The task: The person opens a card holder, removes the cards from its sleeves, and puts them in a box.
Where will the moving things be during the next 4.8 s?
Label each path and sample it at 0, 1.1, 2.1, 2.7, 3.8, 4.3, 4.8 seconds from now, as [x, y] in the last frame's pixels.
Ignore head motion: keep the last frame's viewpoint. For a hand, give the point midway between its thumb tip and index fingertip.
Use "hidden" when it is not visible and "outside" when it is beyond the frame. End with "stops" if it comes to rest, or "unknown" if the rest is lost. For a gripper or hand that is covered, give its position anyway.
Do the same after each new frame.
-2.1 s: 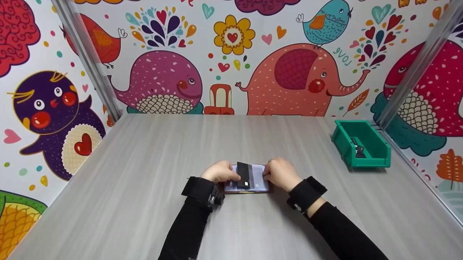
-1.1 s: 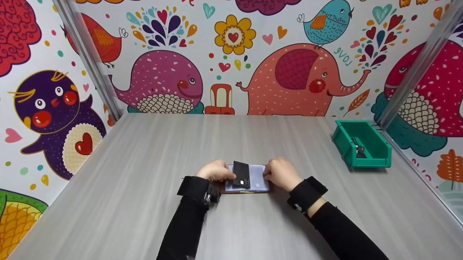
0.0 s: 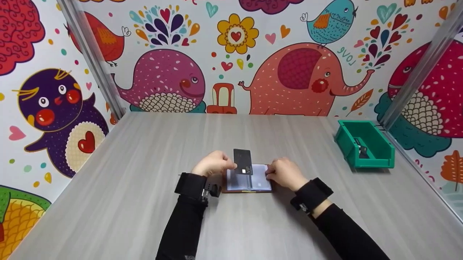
black chip card: [243, 162] [249, 156] [253, 158] [256, 157] [259, 156] [271, 151] [284, 145]
left hand: [231, 172] [236, 167] [241, 170] [243, 170] [242, 169] [231, 166] [222, 171]
right hand: [266, 179] [265, 165] [261, 170] [264, 170] [268, 167] [280, 162] [293, 157]

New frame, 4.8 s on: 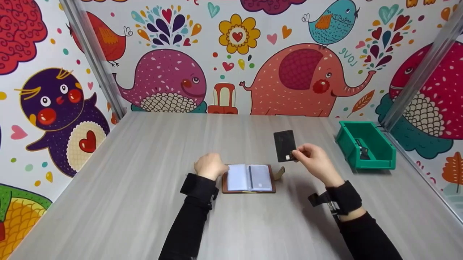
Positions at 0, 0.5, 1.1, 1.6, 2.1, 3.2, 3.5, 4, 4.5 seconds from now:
black chip card: [285, 146] [308, 141] [334, 138] [358, 137] [371, 137] [372, 140] [365, 153] stops
right hand: [294, 157] [315, 153] [341, 149] [366, 146] [380, 147] [383, 149] [380, 147] [378, 147] [363, 140]

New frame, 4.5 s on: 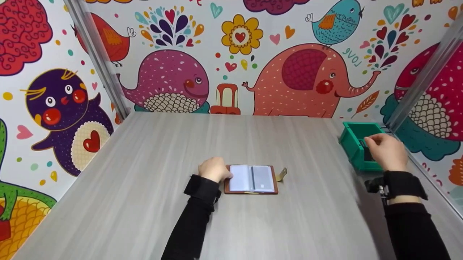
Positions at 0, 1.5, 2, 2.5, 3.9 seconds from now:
right hand: [367, 142] [286, 160] [273, 168] [268, 171] [268, 175]

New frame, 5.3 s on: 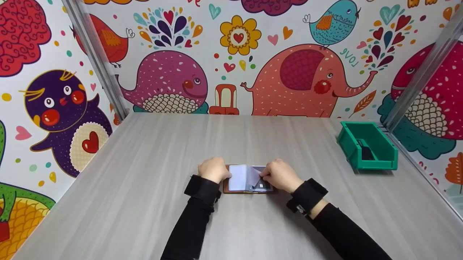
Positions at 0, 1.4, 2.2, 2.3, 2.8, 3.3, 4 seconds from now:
left hand: [226, 176] [237, 174] [253, 182] [254, 183] [253, 185] [250, 185] [248, 184]

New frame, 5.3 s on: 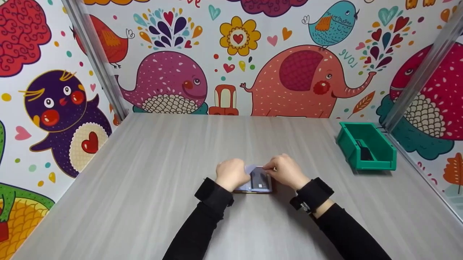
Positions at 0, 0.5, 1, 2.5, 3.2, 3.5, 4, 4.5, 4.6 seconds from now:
left hand: [243, 180] [234, 176] [228, 178] [226, 179] [226, 180] [224, 181] [227, 177] [241, 176] [242, 178]

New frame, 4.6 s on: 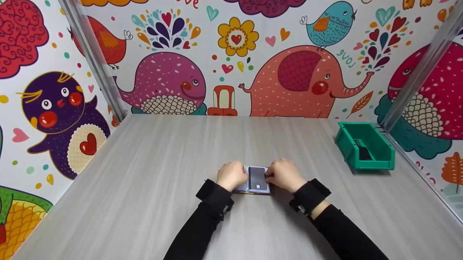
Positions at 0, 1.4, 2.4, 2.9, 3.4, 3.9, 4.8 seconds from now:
black chip card: [257, 178] [257, 178] [257, 178] [257, 178] [254, 178] [247, 177] [240, 176]
left hand: [241, 178] [245, 183] [245, 183] [246, 182] [243, 182] [236, 181] [230, 180]

